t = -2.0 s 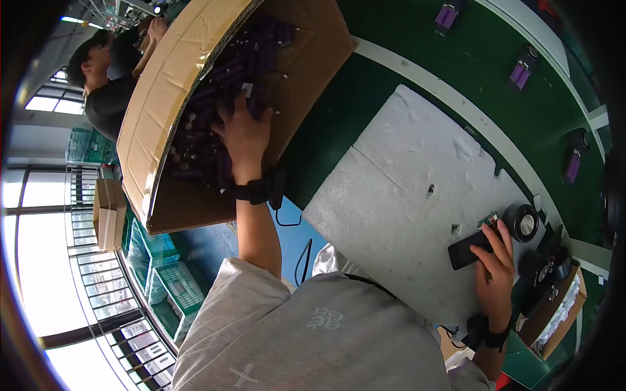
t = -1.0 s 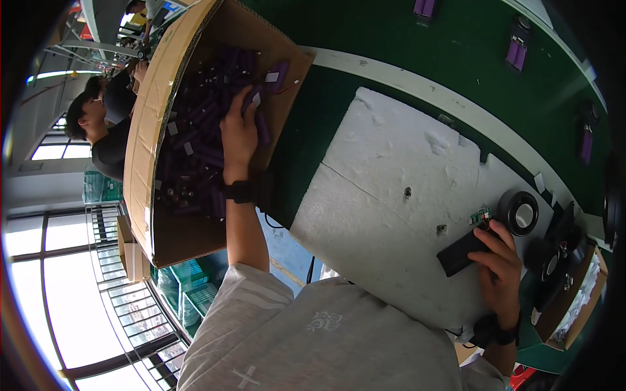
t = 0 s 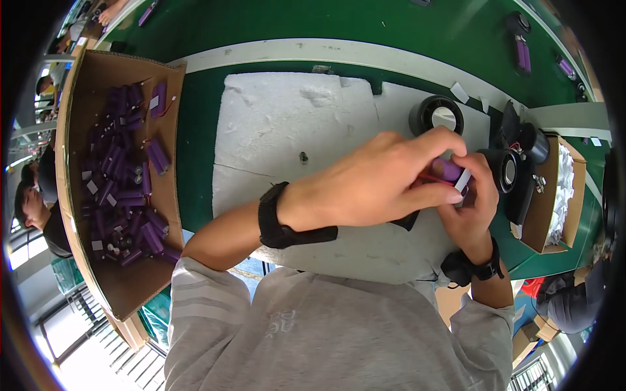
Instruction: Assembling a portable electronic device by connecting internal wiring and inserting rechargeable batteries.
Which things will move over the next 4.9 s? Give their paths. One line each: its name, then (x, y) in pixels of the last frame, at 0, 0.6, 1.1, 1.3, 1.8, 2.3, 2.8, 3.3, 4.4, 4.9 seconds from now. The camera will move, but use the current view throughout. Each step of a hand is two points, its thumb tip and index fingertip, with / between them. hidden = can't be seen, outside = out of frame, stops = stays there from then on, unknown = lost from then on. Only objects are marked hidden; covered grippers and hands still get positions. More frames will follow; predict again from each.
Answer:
black handheld fan body: (430, 142) (408, 156) (390, 154) (386, 153) (388, 156) (385, 156) (385, 155) (387, 154) (382, 155) (378, 154)
purple battery pack: (450, 176) (439, 170) (430, 180) (418, 210) (410, 205) (406, 206) (404, 205) (412, 197) (427, 183) (420, 195)
small green circuit board: (391, 159) (384, 167) (364, 159) (367, 162) (371, 172) (367, 166) (372, 175) (362, 175) (359, 171) (359, 164)
left hand: (444, 188)/(455, 150) (385, 181)/(394, 152) (364, 174)/(382, 167) (362, 174)/(380, 167) (359, 186)/(376, 168) (350, 168)/(368, 176) (369, 186)/(379, 177) (366, 193)/(358, 179) (364, 189)/(368, 179) (369, 187)/(365, 175)
right hand: (435, 187)/(458, 158) (417, 173)/(433, 150) (402, 175)/(421, 159) (389, 190)/(404, 184) (390, 186)/(393, 174) (387, 186)/(389, 177) (384, 188)/(387, 174) (390, 188)/(389, 176) (407, 188)/(414, 170) (388, 186)/(392, 177)

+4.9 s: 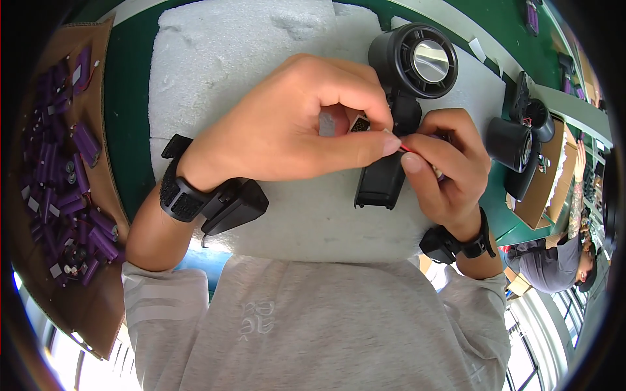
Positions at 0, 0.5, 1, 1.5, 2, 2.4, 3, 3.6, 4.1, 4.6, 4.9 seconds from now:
purple battery pack: (439, 171) (437, 166) (433, 164) (433, 162) (437, 160) (441, 160) (439, 160) (430, 166) (428, 160) stops
small green circuit board: (361, 125) (360, 131) (364, 114) (363, 117) (376, 115) (381, 112) (382, 109) (390, 114) (400, 128) stops
left hand: (376, 158)/(372, 142) (367, 151)/(372, 146) (360, 151)/(387, 128) (357, 149)/(385, 129) (359, 150)/(396, 118) (357, 140)/(381, 98) (359, 138)/(382, 94) (363, 137)/(400, 108) (353, 132)/(405, 116) (362, 131)/(399, 114) (361, 128)/(401, 119)
right hand: (396, 155)/(403, 143) (396, 149)/(397, 136) (389, 151)/(390, 140) (389, 150)/(391, 139) (394, 147)/(397, 133) (395, 147)/(399, 133) (394, 144)/(399, 132) (387, 152)/(391, 140) (388, 144)/(417, 121) (392, 138)/(417, 116) (387, 139)/(415, 114)

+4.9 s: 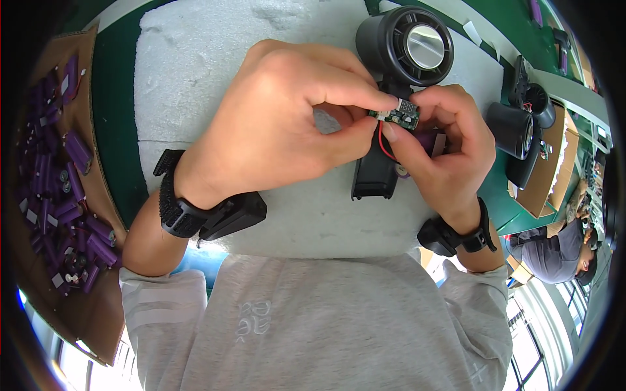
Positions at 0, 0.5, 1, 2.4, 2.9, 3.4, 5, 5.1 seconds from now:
black handheld fan body: (393, 102) (391, 102) (391, 102) (390, 102) (390, 101) (390, 102) (360, 73) (360, 67)
purple battery pack: (424, 146) (422, 143) (423, 144) (429, 144) (428, 144) (428, 142) (412, 125) (411, 115)
small green circuit board: (396, 113) (401, 114) (403, 110) (389, 114) (389, 113) (388, 111) (355, 91) (355, 83)
left hand: (352, 117)/(393, 106) (350, 115)/(388, 105) (354, 112)/(390, 105) (355, 129)/(389, 98) (356, 125)/(381, 97) (359, 121)/(380, 95) (325, 95)/(373, 79) (324, 96)/(369, 78)
right hand: (380, 128)/(409, 100) (390, 127)/(402, 91) (392, 120)/(404, 89) (393, 125)/(398, 104) (392, 123)/(399, 105) (393, 123)/(399, 102) (406, 150)/(417, 107) (405, 148)/(416, 109)

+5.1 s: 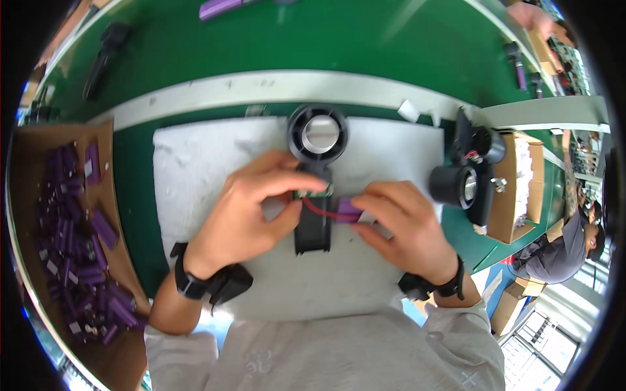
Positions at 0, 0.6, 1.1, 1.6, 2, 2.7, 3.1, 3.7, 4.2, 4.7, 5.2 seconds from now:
purple battery pack: (354, 209) (356, 208) (353, 209) (358, 210) (362, 209) (359, 210) (362, 209) (363, 210) (363, 231) (364, 252) (372, 260)
left hand: (293, 203)/(321, 187) (288, 206)/(311, 190) (288, 205)/(312, 188) (297, 205)/(324, 187) (298, 203)/(324, 186) (295, 201)/(323, 186) (295, 201)/(323, 185) (300, 202)/(321, 185) (295, 200)/(323, 183) (307, 201)/(325, 181) (311, 207)/(328, 184)
right hand: (364, 228)/(362, 200) (360, 223)/(363, 214) (361, 225)/(364, 216) (373, 220)/(376, 214) (373, 219)/(373, 216) (377, 218)/(377, 214) (378, 214)/(378, 210) (445, 233)/(458, 197) (364, 233)/(350, 211) (380, 277)/(349, 199) (388, 293)/(353, 218)

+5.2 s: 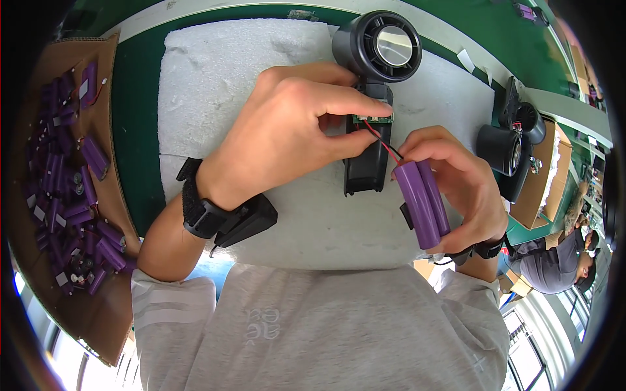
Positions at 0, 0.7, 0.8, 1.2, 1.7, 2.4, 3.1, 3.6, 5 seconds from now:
black handheld fan body: (373, 104) (378, 105) (379, 105) (380, 104) (381, 104) (385, 103) (384, 99) (384, 102) (387, 97)
purple battery pack: (422, 203) (380, 184) (378, 180) (377, 175) (380, 171) (381, 167) (380, 164) (380, 168) (382, 161)
small green circuit board: (373, 117) (388, 123) (389, 123) hidden hidden hidden (381, 117) (384, 121) (382, 114)
left hand: (352, 132)/(380, 108) (356, 134)/(380, 112) (356, 134)/(381, 112) (357, 132)/(383, 112) (355, 133)/(384, 113) (358, 131)/(388, 114) (352, 128)/(381, 112) (351, 130)/(381, 111) (354, 148)/(381, 112)
right hand: (426, 247)/(407, 151) (383, 211)/(382, 152) (382, 205)/(382, 152) (381, 200)/(378, 149) (387, 198)/(386, 166) (387, 194)/(385, 165) (384, 196)/(380, 164) (382, 200)/(379, 172) (374, 187)/(395, 170)

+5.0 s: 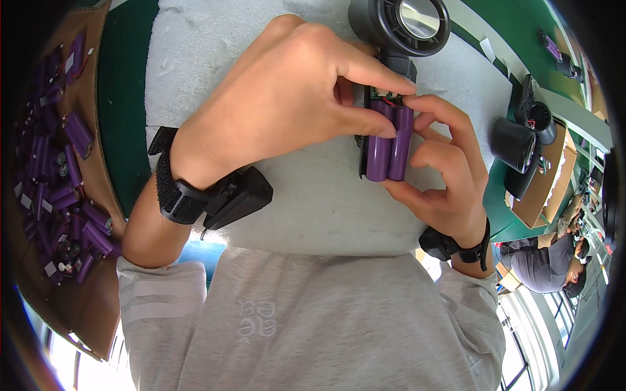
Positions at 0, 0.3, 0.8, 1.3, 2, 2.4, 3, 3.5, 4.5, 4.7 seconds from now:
black handheld fan body: (395, 76) (395, 70) (386, 64) (375, 78) hidden hidden hidden hidden hidden hidden
purple battery pack: (388, 142) (390, 133) (379, 122) (369, 128) outside stops
small green circuit board: (388, 94) (390, 85) (374, 78) (371, 93) hidden hidden hidden hidden hidden hidden
purple battery pack: (74, 58) (74, 58) (74, 58) (74, 58) (74, 58) (74, 58) (76, 56) (473, 242) (436, 142) (434, 153)
left hand: (368, 125)/(401, 89) (375, 129)/(410, 85) (372, 123)/(404, 82) (373, 129)/(401, 88) (373, 42)/outside (360, 34)/outside (108, 55)/(102, 53) (444, 196)/(446, 172) unknown
right hand: (383, 169)/(412, 153) (392, 169)/(411, 132) (381, 165)/(398, 90) (383, 169)/(391, 109) (420, 9)/outside (421, 117)/(425, 87) (421, 114)/(422, 108) (395, 179)/(416, 134) (403, 158)/(410, 128) (400, 162)/(411, 133)

